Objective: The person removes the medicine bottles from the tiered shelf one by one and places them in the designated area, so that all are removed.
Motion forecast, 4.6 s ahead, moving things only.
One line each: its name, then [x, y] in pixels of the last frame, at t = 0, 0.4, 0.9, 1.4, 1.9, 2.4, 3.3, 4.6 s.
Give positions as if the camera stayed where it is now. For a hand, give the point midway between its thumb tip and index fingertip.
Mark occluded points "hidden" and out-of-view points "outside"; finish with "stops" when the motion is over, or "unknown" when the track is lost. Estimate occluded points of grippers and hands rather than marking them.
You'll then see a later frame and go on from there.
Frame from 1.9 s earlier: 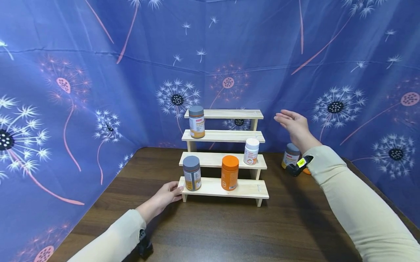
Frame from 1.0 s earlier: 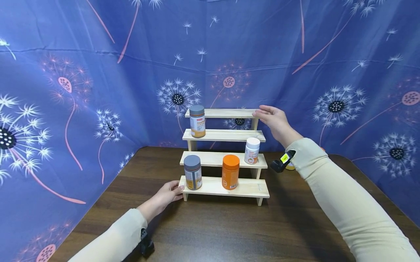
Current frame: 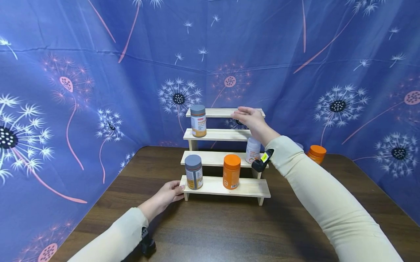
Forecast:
grey-lidded bottle with white and yellow label: [198, 121] [198, 121] [198, 121] [198, 121] [198, 121] [199, 122] [209, 120] [252, 116]
right hand: [240, 110] [231, 110] [218, 112] [205, 116] [202, 118] [202, 121] [212, 117] [256, 112]

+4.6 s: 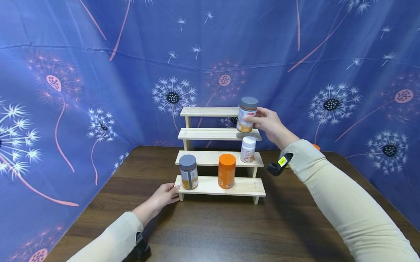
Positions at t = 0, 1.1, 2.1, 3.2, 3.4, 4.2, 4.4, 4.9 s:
grey-lidded bottle with white and yellow label: [247, 115] [268, 121] [274, 139] [271, 154] stops
right hand: [251, 111] [273, 117] [280, 137] [276, 153] [275, 155] [279, 153] [280, 151] [283, 145]

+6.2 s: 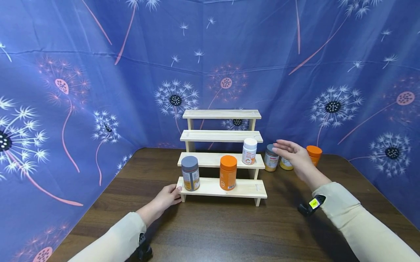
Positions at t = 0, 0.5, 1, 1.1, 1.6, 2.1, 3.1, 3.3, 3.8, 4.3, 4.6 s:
small white bottle: [249, 151] [249, 151] [249, 151] [249, 151] [247, 151] [246, 154] [255, 151] [259, 152] [275, 156] [290, 165] [295, 166]
right hand: [281, 144] [272, 148] [263, 152] [261, 152] [254, 153] [251, 156] [260, 154] [264, 156] [280, 158] [293, 167] [297, 169]

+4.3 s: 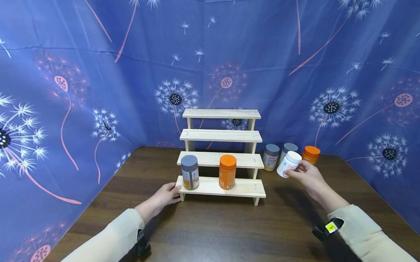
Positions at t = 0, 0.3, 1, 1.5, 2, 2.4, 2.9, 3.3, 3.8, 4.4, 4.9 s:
small white bottle: [289, 164] [293, 166] [304, 170] [313, 174] [319, 178] stops
right hand: [292, 166] [296, 169] [310, 174] [319, 178] [327, 181] [328, 181] [330, 172] [330, 168] [334, 162] [316, 156] [303, 157]

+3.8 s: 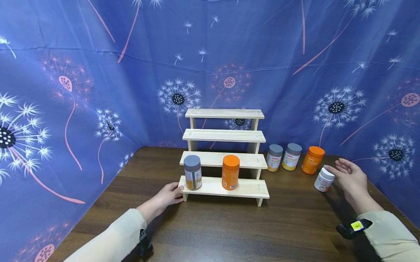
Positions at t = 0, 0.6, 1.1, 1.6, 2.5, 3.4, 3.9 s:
right hand: [339, 163] [320, 156] [307, 158] [296, 160] [286, 160] [270, 163] [267, 162]

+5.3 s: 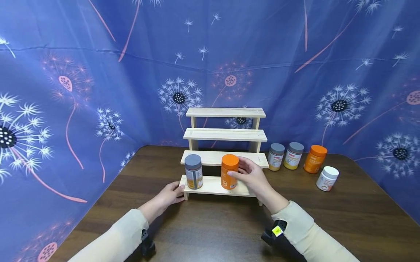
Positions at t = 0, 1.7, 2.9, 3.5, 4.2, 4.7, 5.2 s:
orange bottle: [230, 172] [237, 173] [254, 174] [262, 174] [272, 175] [284, 172] [292, 169]
right hand: [236, 165] [243, 165] [261, 165] [270, 165] [281, 166] [293, 164] [303, 163]

